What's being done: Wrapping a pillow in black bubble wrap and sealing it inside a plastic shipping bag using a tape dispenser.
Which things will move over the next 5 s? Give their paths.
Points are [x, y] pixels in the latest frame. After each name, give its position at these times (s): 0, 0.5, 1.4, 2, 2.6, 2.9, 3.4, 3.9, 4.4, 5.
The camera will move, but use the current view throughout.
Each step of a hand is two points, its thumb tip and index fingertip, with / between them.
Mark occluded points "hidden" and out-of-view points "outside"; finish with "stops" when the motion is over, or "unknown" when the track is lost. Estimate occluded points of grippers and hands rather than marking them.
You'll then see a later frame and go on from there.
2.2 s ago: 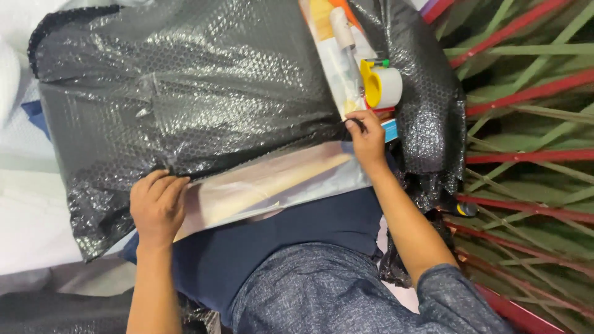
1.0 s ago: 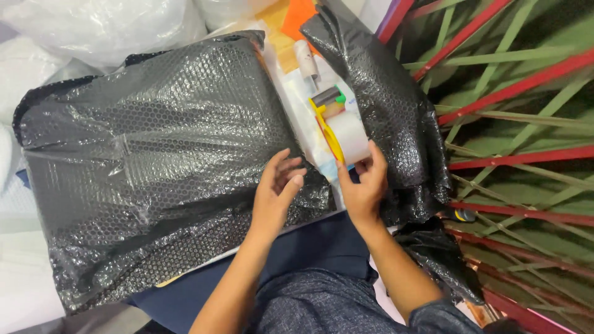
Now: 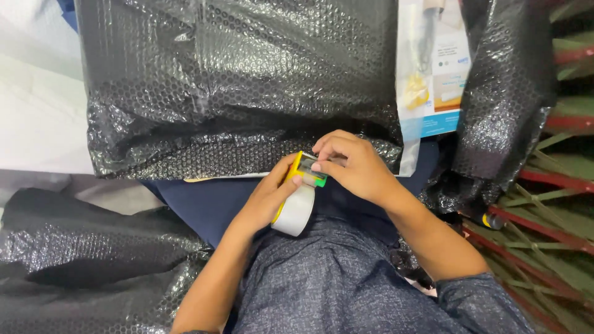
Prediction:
yellow tape dispenser with clear tape roll: [298, 197] [296, 205] [300, 208] [289, 210] [283, 218] [282, 219] [284, 219] [297, 207] [350, 214] [434, 136]
strip of clear tape: hidden hidden hidden hidden hidden hidden [308, 193] [313, 187] [333, 177] [414, 188]
left hand: [302, 178]/[304, 156] [300, 184]/[305, 169] [305, 185]/[316, 181] [296, 190]/[304, 185] [294, 200]/[295, 196] [293, 201]/[296, 196] [293, 206]/[295, 196] [305, 207]/[308, 185] [345, 233]/[350, 197] [401, 100]/[416, 96]
right hand: [320, 166]/[323, 163] [311, 175]/[320, 176] [327, 169]/[329, 171] [321, 180]/[318, 169] [312, 190]/[315, 194] [311, 189]/[312, 191] [309, 189]/[310, 191] [318, 191]/[316, 191] [337, 177]/[339, 180] [420, 189]/[419, 188]

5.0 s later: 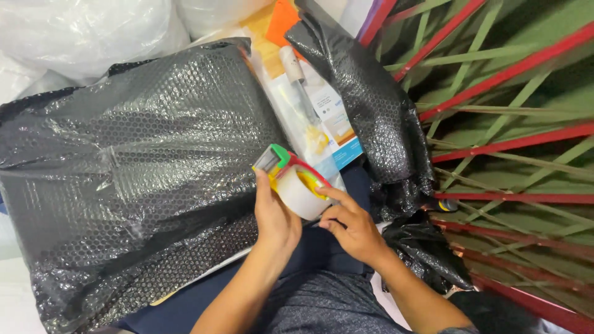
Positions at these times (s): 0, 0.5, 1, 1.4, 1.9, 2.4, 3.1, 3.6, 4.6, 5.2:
yellow tape dispenser with clear tape roll: [297, 183] [337, 141] [328, 129] [311, 132] stops
strip of clear tape: [317, 224] [357, 172] [347, 151] [343, 156] [208, 275] [183, 290] [194, 275] [203, 285] [208, 271] [194, 250]
left hand: [259, 169]/[278, 157] [300, 157]/[293, 145] outside outside [211, 280]/[194, 266] [166, 296]/[165, 277] [175, 290]/[173, 271] [193, 289]/[191, 285] [184, 276]/[185, 275] [168, 270]/[167, 264]
right hand: [321, 222]/[322, 221] [357, 166]/[358, 171] [346, 143]/[348, 146] [347, 156]/[349, 156] [211, 265]/[224, 273] [229, 300]/[210, 282] [207, 263]/[209, 261] [215, 282]/[212, 280] [228, 261]/[216, 252] [213, 238]/[207, 238]

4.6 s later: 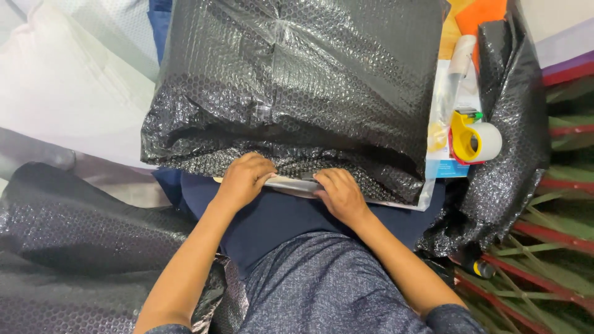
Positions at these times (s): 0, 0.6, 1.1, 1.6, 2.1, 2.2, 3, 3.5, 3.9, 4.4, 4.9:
pillow wrapped in black bubble wrap: [297, 70] [297, 63] [300, 58] [299, 54] [300, 55] [299, 55] [301, 53] [298, 56] stops
strip of clear tape: [295, 184] [314, 160] [318, 147] [317, 133] [317, 136] [317, 136] [320, 124] [319, 124] [317, 137] [319, 122] [317, 121]
left hand: [274, 173]/[274, 173] [284, 159]/[286, 154] [287, 135]/[285, 136] [285, 127]/[286, 128] [284, 126]/[287, 125] [284, 126]/[287, 126] [290, 127]/[291, 123] stops
right hand: [314, 189]/[314, 174] [334, 162]/[330, 158] [339, 148]/[336, 147] [335, 139]/[341, 131] [331, 139]/[336, 132] [331, 137]/[335, 133] [334, 128]/[342, 123] [337, 128]/[345, 125] [331, 134]/[336, 136] [334, 127]/[339, 122] [327, 130]/[338, 120]

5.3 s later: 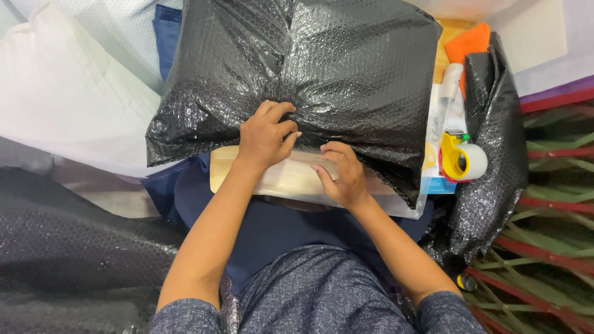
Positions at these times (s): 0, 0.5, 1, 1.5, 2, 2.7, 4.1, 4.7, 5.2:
pillow wrapped in black bubble wrap: [300, 73] [301, 74] [300, 74] [301, 73] [301, 72] [300, 71] [295, 67] [294, 58] [291, 61]
strip of clear tape: [312, 145] [306, 140] [304, 136] [305, 131] [307, 130] [310, 129] hidden hidden hidden
left hand: [297, 131]/[292, 131] [296, 131]/[291, 131] [295, 132]/[291, 131] [295, 131]/[292, 130] [294, 130]/[291, 129] [295, 130]/[291, 129] [313, 127]/[303, 105] [368, 163]/[372, 140] [378, 154]/[375, 146]
right hand: [312, 164]/[321, 157] [310, 144]/[314, 143] [305, 139]/[315, 141] [305, 135]/[317, 139] [309, 135]/[330, 136] [315, 143]/[337, 140] [399, 212]/[425, 188] [448, 169]/[441, 166] [429, 161]/[428, 164]

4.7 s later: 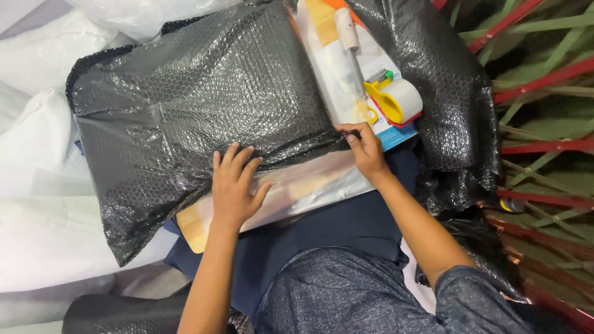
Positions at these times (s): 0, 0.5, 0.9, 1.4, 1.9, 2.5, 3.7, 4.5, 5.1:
yellow tape dispenser with clear tape roll: [394, 99] [394, 99] [394, 99] [394, 99] [413, 94] [276, 198] [266, 253] stops
pillow wrapped in black bubble wrap: [204, 107] [205, 110] [204, 118] [198, 115] [210, 129] stops
left hand: [274, 180]/[261, 160] [281, 163]/[273, 160] [284, 165]/[273, 163] [287, 166]/[275, 154] [275, 231]/[273, 225] [210, 235]/[213, 193] [227, 262]/[214, 238] [215, 256]/[219, 235] [218, 256]/[221, 236]
right hand: [350, 134]/[345, 134] [341, 131]/[342, 134] [337, 139]/[339, 133] [398, 114]/[433, 83] [414, 121]/[444, 89] [280, 246]/[279, 208] [216, 248]/[209, 240] [221, 254]/[215, 245] [222, 249]/[215, 242]

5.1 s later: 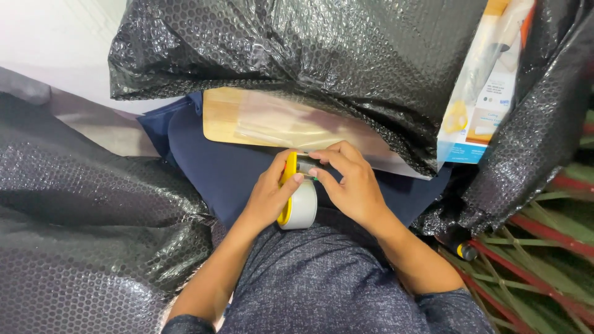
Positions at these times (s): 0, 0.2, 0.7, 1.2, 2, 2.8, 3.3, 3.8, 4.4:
right hand: [311, 170]/[309, 158] [313, 170]/[309, 163] [312, 165]/[312, 165] [315, 164]/[316, 170] [318, 166]/[322, 170] [318, 175]/[318, 161] [319, 172]/[319, 176] [323, 163]/[327, 167] [325, 165]/[327, 170]

